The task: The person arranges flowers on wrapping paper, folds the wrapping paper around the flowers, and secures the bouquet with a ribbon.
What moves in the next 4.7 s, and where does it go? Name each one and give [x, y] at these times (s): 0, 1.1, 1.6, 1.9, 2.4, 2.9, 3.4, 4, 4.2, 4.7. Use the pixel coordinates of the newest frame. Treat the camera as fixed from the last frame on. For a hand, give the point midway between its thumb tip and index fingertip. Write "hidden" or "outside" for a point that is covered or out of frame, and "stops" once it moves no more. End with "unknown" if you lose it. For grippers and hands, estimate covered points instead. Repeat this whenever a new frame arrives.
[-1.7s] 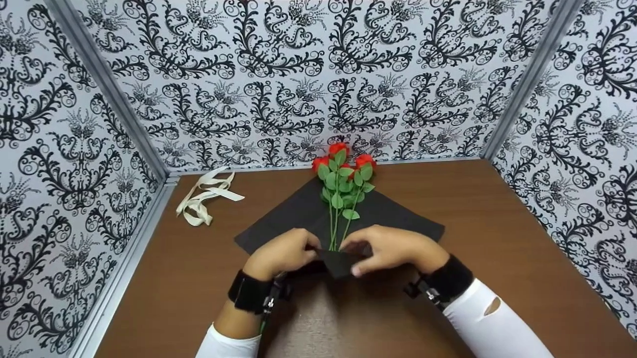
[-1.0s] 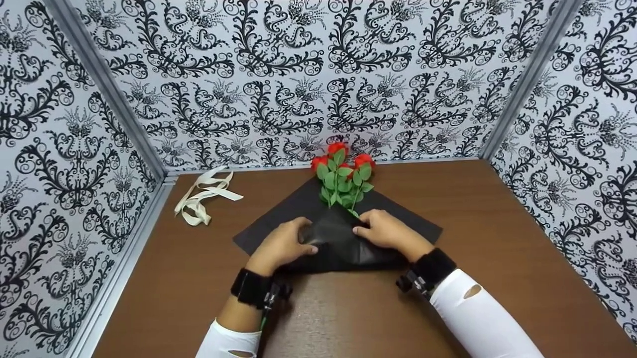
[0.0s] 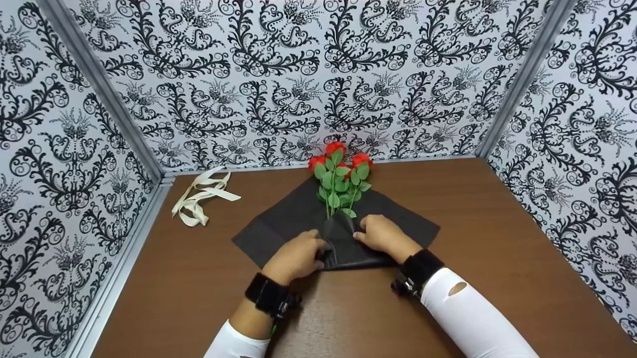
left hand: [330, 260] [328, 261] [328, 261] [326, 261] [322, 261] [322, 261] [322, 261] [319, 262] [312, 260] [284, 263]
right hand: [362, 238] [345, 264] [345, 265] [346, 267] [350, 267] [375, 265] [398, 265] [404, 264] stops

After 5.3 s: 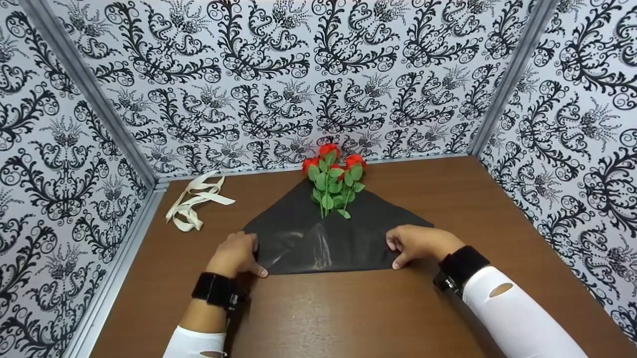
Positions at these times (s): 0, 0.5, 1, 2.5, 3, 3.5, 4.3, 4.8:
left hand: [262, 267] [324, 250] [349, 263] [300, 269] [276, 270] [273, 272] [266, 273] [264, 273]
right hand: [397, 262] [397, 262] [396, 262] [397, 262] [397, 262] [398, 264] [404, 264] [409, 253]

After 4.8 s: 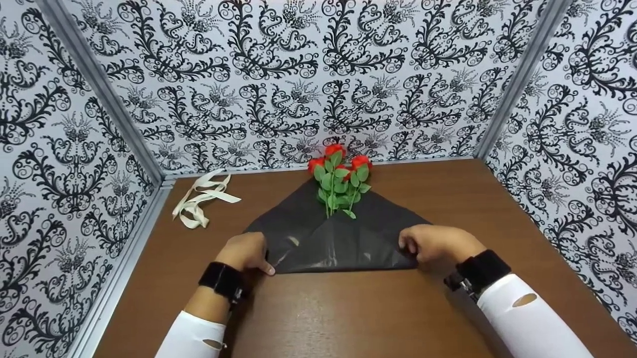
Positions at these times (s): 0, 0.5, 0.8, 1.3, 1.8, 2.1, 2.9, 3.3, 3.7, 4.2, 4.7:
left hand: [269, 272] [269, 271] [263, 261] [250, 236] [259, 216] [292, 206] [268, 219] [273, 248] [277, 241] [280, 248] [281, 237]
right hand: [414, 255] [361, 256] stops

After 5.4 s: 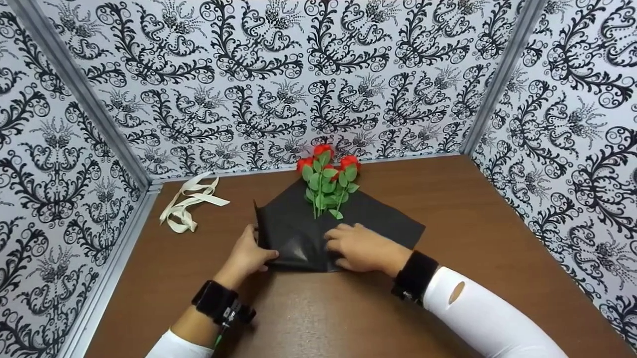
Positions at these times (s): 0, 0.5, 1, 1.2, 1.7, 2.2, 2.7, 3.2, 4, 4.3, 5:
black wrapping paper: [327, 227] [330, 226] [329, 226] [328, 226] [347, 225] stops
left hand: [268, 241] [272, 241] [271, 248] [277, 243] [314, 237] [326, 238] [322, 253] [331, 262] [317, 250] [308, 254] [306, 255]
right hand: [334, 261] [311, 274] [310, 277] [311, 277] [313, 274] [317, 276] [341, 275] [339, 256] [333, 256] stops

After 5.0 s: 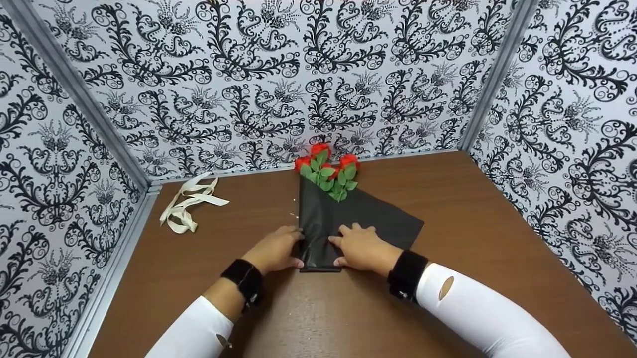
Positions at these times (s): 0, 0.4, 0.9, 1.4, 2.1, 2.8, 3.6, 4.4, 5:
left hand: [306, 253] [305, 254] [303, 253] [303, 253] [306, 232] [308, 212] [304, 195] [303, 226] [303, 238]
right hand: [333, 254] [327, 247] [313, 265] [309, 272] [308, 277] stops

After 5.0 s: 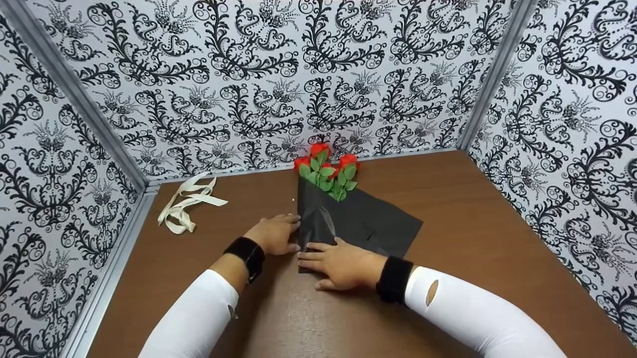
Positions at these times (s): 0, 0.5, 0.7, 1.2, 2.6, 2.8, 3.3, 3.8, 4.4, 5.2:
left hand: [302, 238] [303, 244] [303, 246] [303, 248] [339, 259] stops

